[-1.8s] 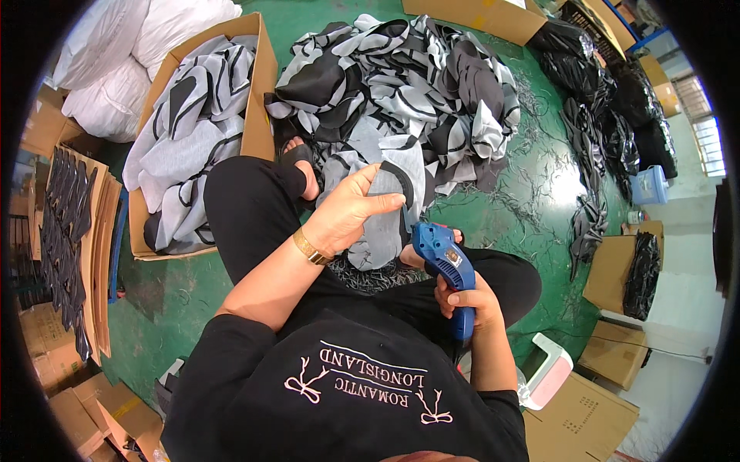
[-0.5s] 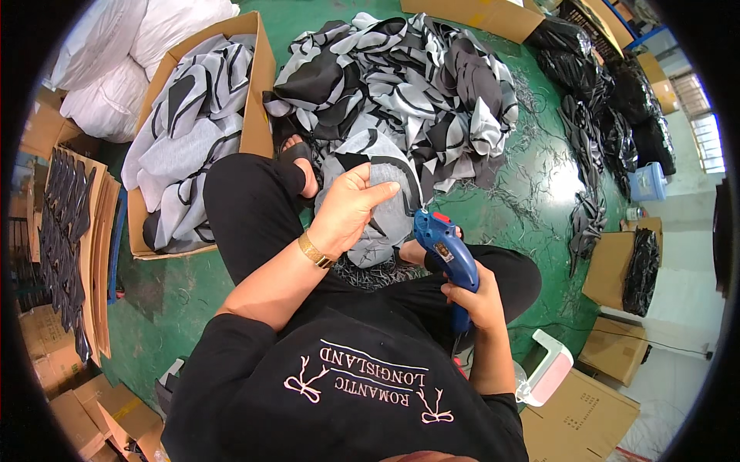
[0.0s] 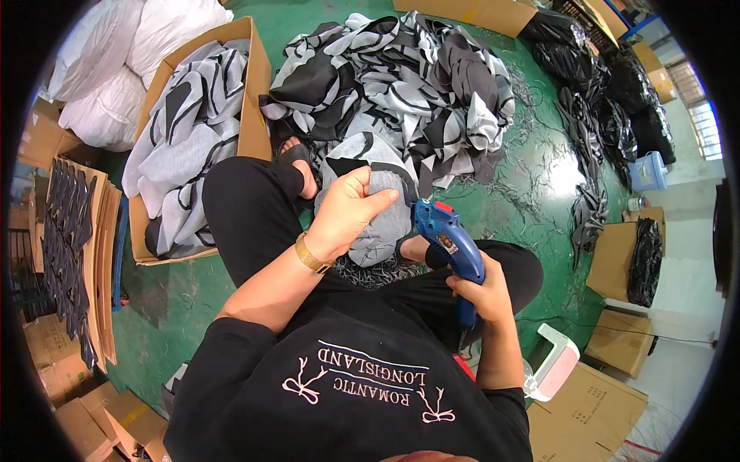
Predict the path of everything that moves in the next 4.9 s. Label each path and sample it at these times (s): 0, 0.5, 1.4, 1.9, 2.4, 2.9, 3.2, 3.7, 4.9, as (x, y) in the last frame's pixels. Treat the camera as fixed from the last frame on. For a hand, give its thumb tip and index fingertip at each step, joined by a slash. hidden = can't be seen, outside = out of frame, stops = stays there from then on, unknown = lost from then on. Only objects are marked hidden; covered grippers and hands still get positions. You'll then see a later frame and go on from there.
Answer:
blue electric fabric cutter: (460, 251) (468, 255) (465, 244) (458, 252) (465, 248) (464, 204) (445, 200) (441, 205) (459, 217)
grey fabric piece with black trim: (382, 191) (380, 198) (382, 201) (381, 201) (379, 197) (396, 202) (399, 207) (391, 195) (370, 175)
left hand: (395, 194)/(398, 182) (387, 211)/(364, 207) (390, 185)/(396, 185) (393, 189)/(380, 194) (392, 205)/(359, 202) (401, 203)/(408, 191) (399, 192)/(419, 190) (367, 163)/(385, 164) (379, 174)/(382, 167)
right hand: (451, 283)/(453, 262) (461, 287)/(457, 263) (454, 277)/(454, 259) (452, 286)/(450, 264) (458, 280)/(457, 259) (444, 237)/(448, 217) (425, 234)/(440, 207) (428, 241)/(437, 221) (444, 250)/(448, 231)

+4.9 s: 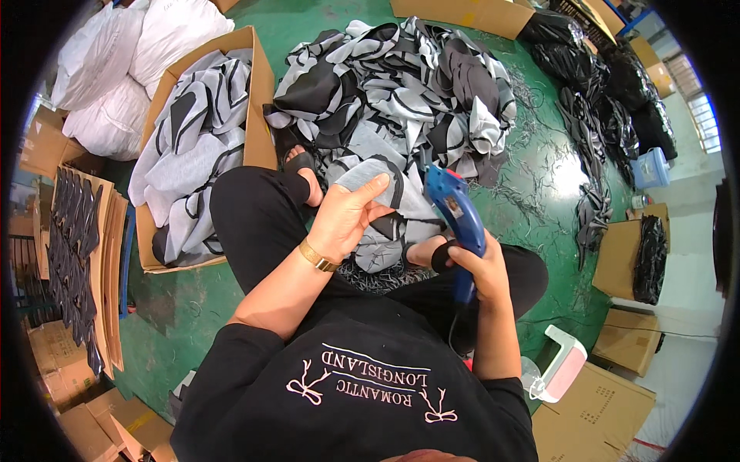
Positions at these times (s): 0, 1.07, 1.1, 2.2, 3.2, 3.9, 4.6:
blue electric fabric cutter: (464, 222) (476, 251) (477, 251) (478, 237) (457, 270) (471, 262) (465, 266)
grey fabric piece with black trim: (376, 182) (384, 189) (384, 189) (396, 225) (400, 189) (388, 191) (385, 194)
left hand: (385, 181)/(388, 174) (397, 201)/(402, 191) (397, 203)/(402, 193) (396, 201)/(404, 192) (406, 223)/(418, 202) (398, 201)/(400, 188) (400, 208)/(401, 194)
right hand: (450, 255)/(454, 236) (468, 283)/(464, 265) (469, 283)/(466, 266) (474, 272)/(460, 256) (459, 301)/(448, 290) (463, 292)/(461, 274) (455, 296)/(457, 279)

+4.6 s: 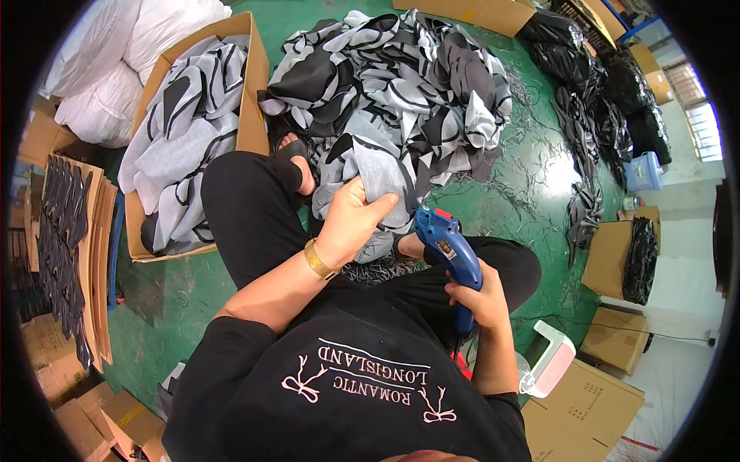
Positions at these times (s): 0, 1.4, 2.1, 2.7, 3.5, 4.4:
blue electric fabric cutter: (459, 258) (450, 249) (451, 245) (456, 244) (512, 187) (503, 181)
grey fabric piece with black trim: (380, 182) (376, 198) (377, 211) (379, 225) (164, 118) (173, 129)
left hand: (395, 196)/(397, 183) (380, 180)/(384, 169) (385, 190)/(389, 179) (380, 216)/(388, 201) (168, 123)/(166, 126) (342, 191)/(337, 199)
right hand: (449, 288)/(451, 270) (441, 277)/(442, 258) (444, 274)/(440, 257) (451, 275)/(444, 261) (508, 209)/(498, 195) (499, 198)/(486, 194)

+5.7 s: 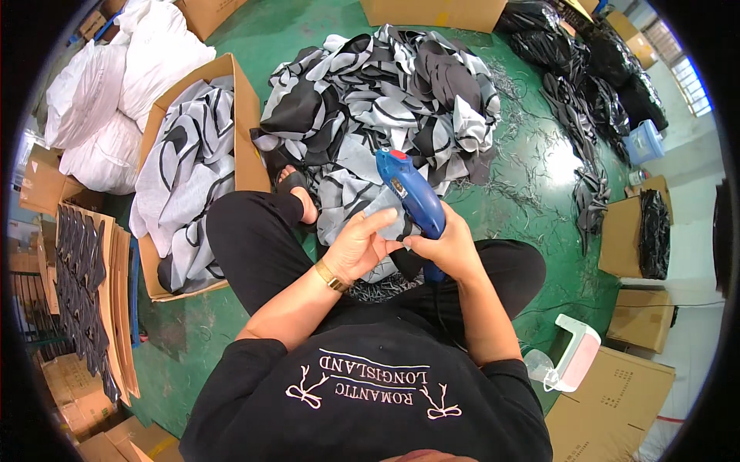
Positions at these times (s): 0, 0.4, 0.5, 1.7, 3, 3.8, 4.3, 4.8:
blue electric fabric cutter: (422, 206) (455, 225) (450, 242) (445, 259) (454, 258) (457, 255) (454, 238) (426, 200)
grey fabric piece with black trim: (377, 219) (336, 183) (331, 185) (339, 185) (339, 185) (348, 185) (368, 208) (384, 226)
left hand: (393, 211)/(405, 200) (364, 190)/(362, 191) (361, 188)/(356, 185) (369, 186)/(374, 191) (375, 192)/(376, 198) (375, 209)/(375, 195) (377, 236)/(384, 220) (392, 221)/(397, 204)
right hand: (407, 242)/(418, 206) (445, 255)/(444, 240) (441, 274)/(440, 256) (439, 289)/(438, 272) (445, 291)/(443, 273) (450, 288)/(445, 274) (447, 270)/(440, 254) (406, 237)/(419, 212)

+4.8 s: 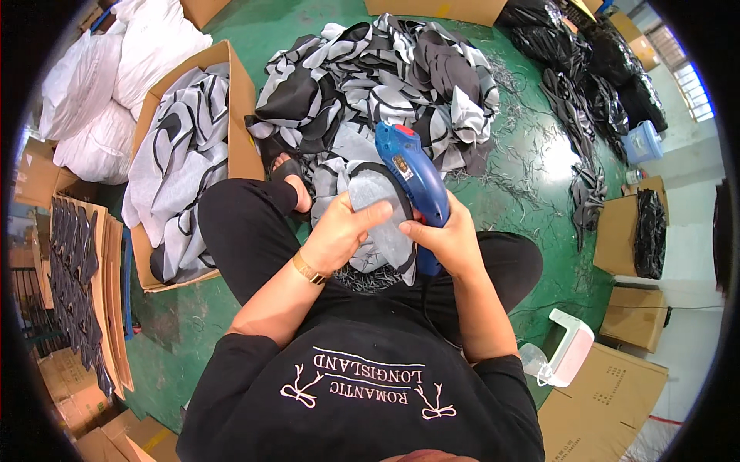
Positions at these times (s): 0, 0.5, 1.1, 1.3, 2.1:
blue electric fabric cutter: (424, 189) (453, 244) (444, 250) (443, 242) (449, 257)
grey fabric piece with black trim: (382, 214) (366, 206) (372, 214) (377, 218) (373, 222)
left hand: (389, 209)/(395, 193) (371, 178)/(374, 161) (383, 195)/(384, 170) (389, 204)/(392, 176) (383, 191)/(388, 167)
right hand: (403, 226)/(416, 201) (455, 274)/(446, 263) (450, 281)/(431, 265) (449, 271)/(434, 262) (456, 291)/(440, 274)

